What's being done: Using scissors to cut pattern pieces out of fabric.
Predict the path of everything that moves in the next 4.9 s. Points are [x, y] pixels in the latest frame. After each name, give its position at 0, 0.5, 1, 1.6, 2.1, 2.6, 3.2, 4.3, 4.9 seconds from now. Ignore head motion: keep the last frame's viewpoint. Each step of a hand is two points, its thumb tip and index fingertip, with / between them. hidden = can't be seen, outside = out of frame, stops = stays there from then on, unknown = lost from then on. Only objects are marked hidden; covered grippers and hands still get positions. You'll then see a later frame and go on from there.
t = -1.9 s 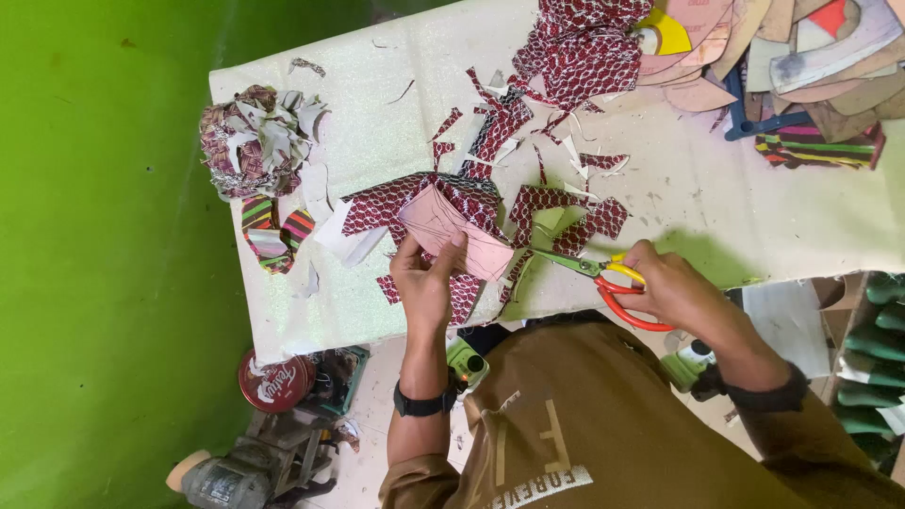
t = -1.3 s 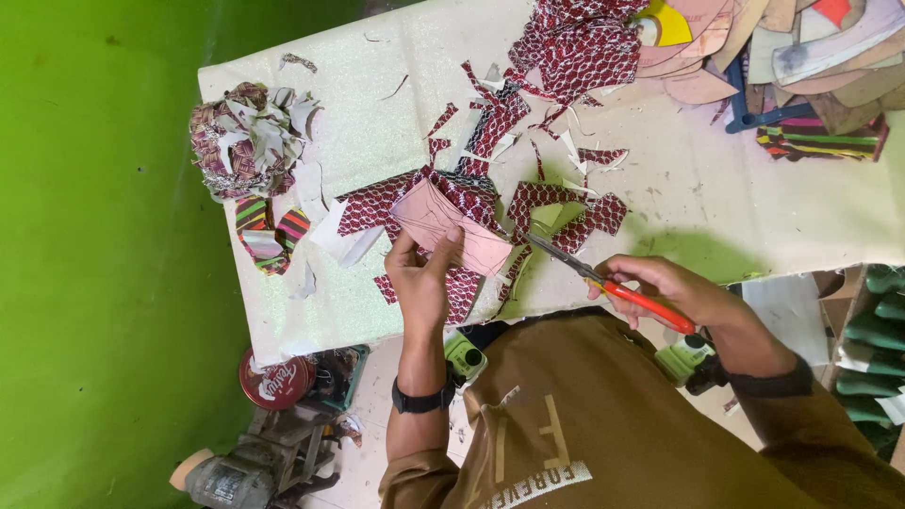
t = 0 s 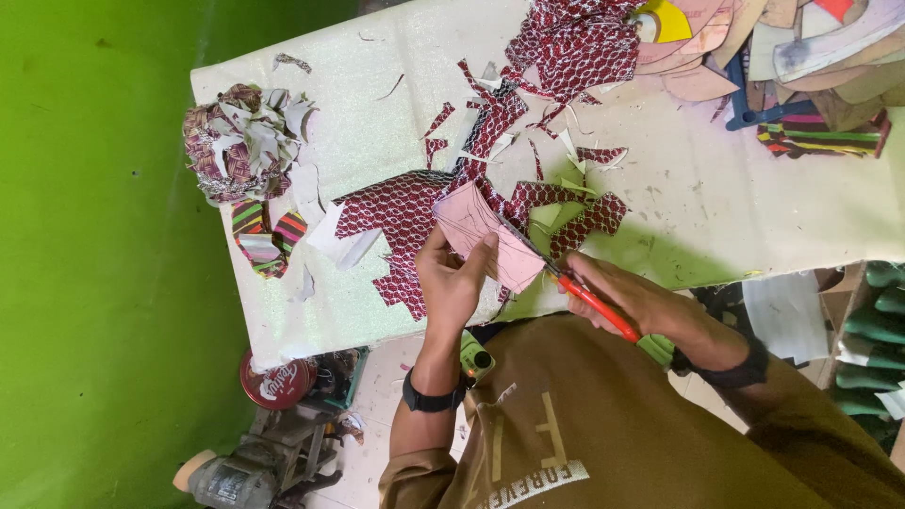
scissors with orange and yellow handles: [560, 279] [560, 281] [563, 284] [560, 288] [556, 289] [555, 290] [560, 293] [581, 250] [587, 270]
pink pattern template: [489, 238] [489, 244] [491, 245] [495, 249] [496, 253] [498, 257] [506, 261] [531, 256] [499, 263]
left hand: [489, 237]/[484, 227] [493, 242]/[486, 234] [495, 245]/[489, 232] [499, 248]/[493, 236] [499, 251]/[492, 237] [502, 255]/[496, 242] [510, 258]/[503, 245] [532, 255]/[526, 244] [465, 241]/[470, 236]
right hand: [576, 315]/[568, 285] [566, 313]/[577, 294] [571, 324]/[578, 301] [568, 321]/[564, 283] [571, 328]/[573, 315] [560, 321]/[576, 325] [561, 311]/[563, 309] [559, 280]/[575, 248] [594, 303]/[586, 280]

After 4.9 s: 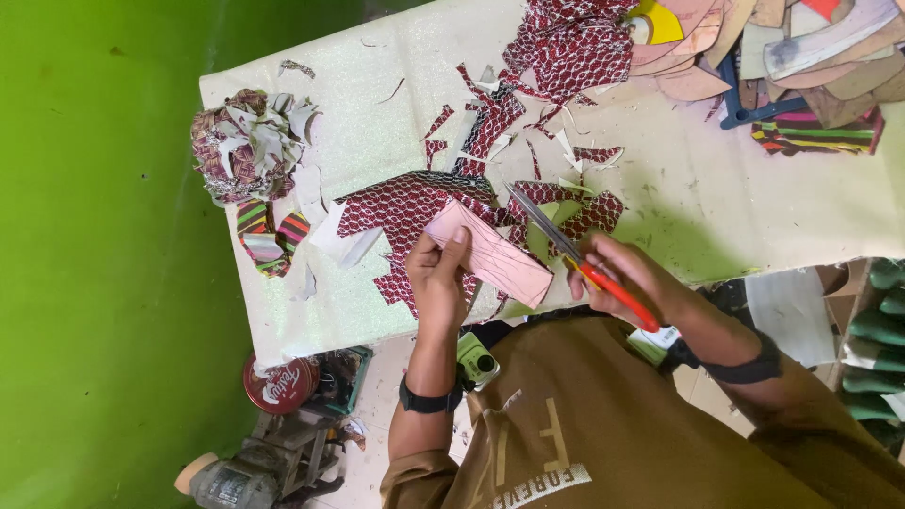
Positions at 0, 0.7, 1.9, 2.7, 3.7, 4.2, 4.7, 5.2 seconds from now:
scissors with orange and yellow handles: [577, 260] [566, 284] [581, 296] [580, 300] [575, 302] [568, 291] [561, 282] [595, 274]
pink pattern template: [491, 254] [491, 259] [525, 273] [530, 281] [530, 293] [532, 295] [533, 297] [504, 310]
left hand: [458, 233]/[462, 228] [460, 235]/[467, 232] [497, 247]/[507, 252] [504, 257]/[508, 252] [505, 262]/[509, 251] [509, 263]/[514, 256] [512, 264]/[515, 253] [499, 273]/[503, 272]
right hand: [583, 291]/[577, 270] [583, 322]/[566, 291] [565, 322]/[553, 288] [579, 341]/[549, 286] [565, 347]/[574, 266] [556, 352]/[544, 278] [548, 330]/[551, 276] [635, 320]/[584, 282]

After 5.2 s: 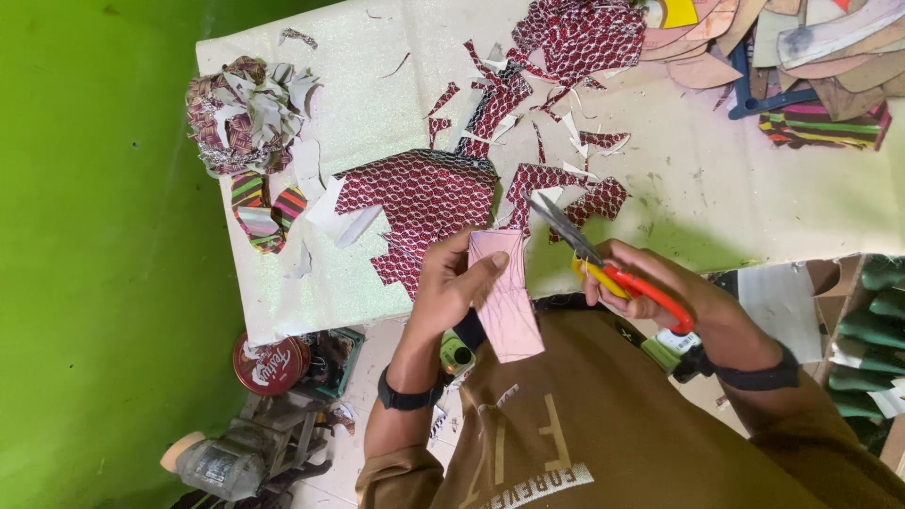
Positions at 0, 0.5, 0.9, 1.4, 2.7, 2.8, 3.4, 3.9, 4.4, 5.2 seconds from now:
scissors with orange and yellow handles: [597, 263] [588, 281] [585, 284] [581, 287] [557, 303] [548, 302] [465, 305] [399, 309] [375, 314] [365, 315]
pink pattern template: [503, 296] [494, 302] [487, 301] [482, 304] [457, 317] [452, 317] [376, 316] [326, 320] [303, 330] [290, 338]
left hand: [500, 258]/[503, 257] [507, 271]/[514, 262] [504, 271]/[512, 257] [501, 274]/[512, 260] [477, 285]/[487, 281] [473, 286]/[481, 283] [399, 287]/[407, 279] [347, 289]/[354, 287] [321, 302]/[332, 298] [309, 312]/[323, 300]
right hand: [636, 310]/[584, 272] [631, 336]/[585, 296] [628, 339]/[582, 296] [628, 335]/[584, 305] [600, 360]/[564, 312] [587, 358]/[552, 312] [492, 356]/[483, 324] [405, 369]/[417, 323] [382, 377]/[394, 322] [366, 379]/[378, 313]

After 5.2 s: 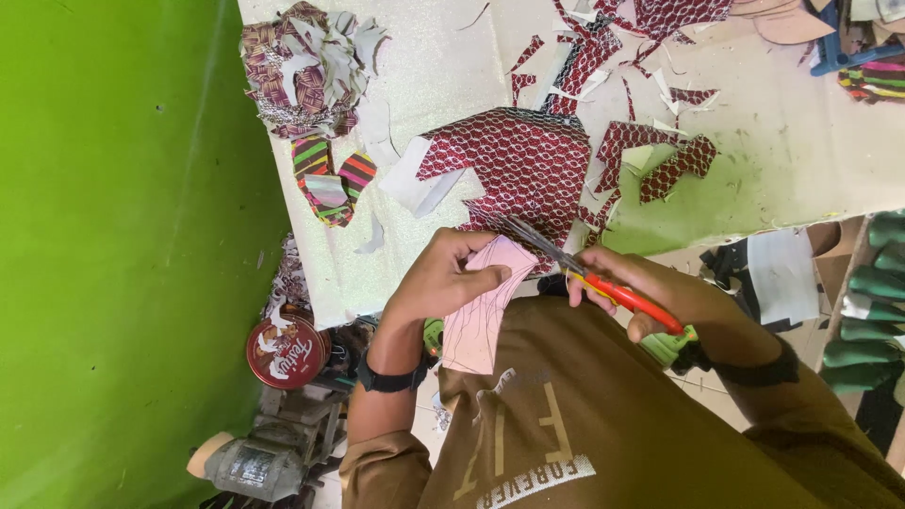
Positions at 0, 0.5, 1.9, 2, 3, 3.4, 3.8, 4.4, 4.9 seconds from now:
scissors with orange and yellow handles: [584, 274] [571, 281] [591, 263] [592, 272] [593, 246] [583, 233] [587, 213] [599, 178] [630, 172]
pink pattern template: [479, 304] [482, 303] [487, 298] [489, 298] [497, 280] [504, 235] [514, 229] [525, 240] [537, 229]
small red patterned fabric piece: hidden hidden hidden hidden hidden hidden [546, 221] [564, 229] [586, 222]
left hand: [504, 273]/[517, 260] [504, 273]/[511, 267] [511, 265]/[511, 260] [512, 263]/[510, 256] [511, 242]/[516, 232] [503, 200]/[508, 195] [504, 207]/[497, 172] [530, 212]/[519, 194] [569, 186]/[557, 179]
right hand: [637, 343]/[570, 275] [624, 349]/[562, 282] [609, 323]/[586, 259] [602, 338]/[590, 258] [593, 305]/[593, 240] [577, 272]/[580, 228] [578, 246]/[577, 221] [595, 199]/[618, 179] [637, 192]/[648, 161]

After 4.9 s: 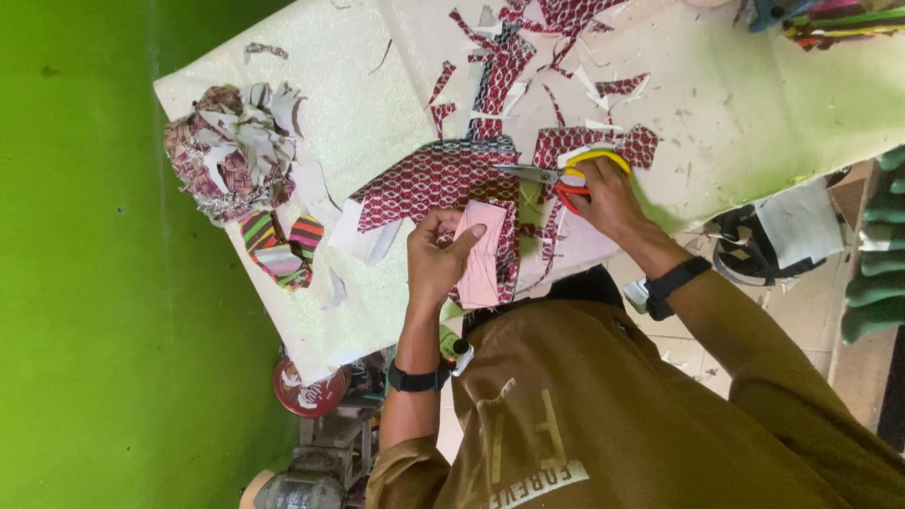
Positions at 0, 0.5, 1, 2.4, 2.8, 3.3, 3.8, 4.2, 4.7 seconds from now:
scissors with orange and yellow handles: [563, 177] [579, 173] [579, 173] [579, 173] [579, 173] [579, 173] [558, 194] [550, 202] [564, 208]
pink pattern template: [479, 254] [538, 219] [487, 202] [508, 212] stops
large red patterned fabric sheet: [444, 188] [444, 188] [444, 188] [444, 188] [444, 188] [444, 188] [444, 188] [433, 232] [422, 238]
small red patterned fabric piece: [506, 257] [583, 199] [701, 130] outside outside outside hidden hidden hidden
left hand: [481, 226]/[470, 220] [557, 175]/[541, 170] [491, 183]/[474, 160] outside outside [466, 133]/[462, 132] [443, 266]/[440, 262] [426, 271]/[399, 261] [459, 277]/[443, 284]
right hand: [573, 196]/[576, 164] [597, 189]/[591, 183] [739, 123]/[734, 126] outside outside [653, 129]/[652, 123] [588, 215]/[584, 185] [575, 224]/[572, 194] [580, 234]/[593, 215]

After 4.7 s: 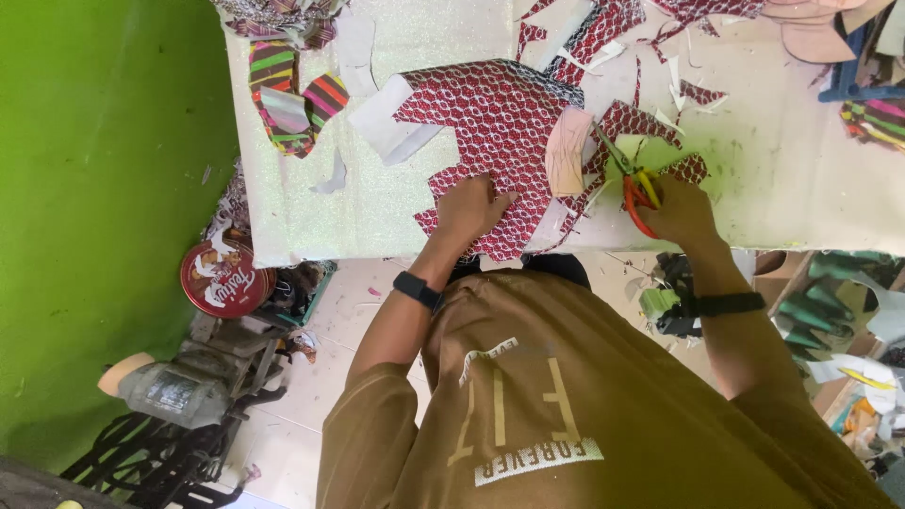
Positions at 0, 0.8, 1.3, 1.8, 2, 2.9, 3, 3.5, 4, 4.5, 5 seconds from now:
scissors with orange and yellow handles: [631, 175] [636, 160] [613, 149] [648, 167] [705, 167] [876, 164] [851, 167] [721, 161] [559, 157] [569, 131] [537, 117]
pink pattern template: [567, 151] [567, 151] [573, 156] [605, 168] [651, 161] [790, 147] [767, 152] [660, 154] [517, 165] [510, 177] [506, 176]
large red patterned fabric sheet: [491, 141] [498, 148] [497, 150] [517, 148] [540, 144] outside [524, 26] [512, 94] [487, 86] [497, 87] [493, 81]
left hand: [515, 197]/[489, 202] [431, 151]/[417, 134] [463, 208]/[443, 184] [494, 190]/[480, 159] [532, 168]/[510, 134] [547, 84]/[575, 46] [497, 116]/[505, 88] [496, 185]/[503, 184] [479, 197]/[486, 196] [499, 199]/[496, 199] [487, 198]/[485, 195]
right hand: [637, 207]/[654, 193] [605, 192]/[620, 190] [591, 184]/[603, 181] [616, 203]/[632, 196] [659, 204]/[678, 193] [783, 202]/[812, 191] [768, 206]/[791, 197] [665, 201]/[681, 193] [534, 197]/[548, 190] [547, 173]/[561, 169] [522, 153]/[527, 133]

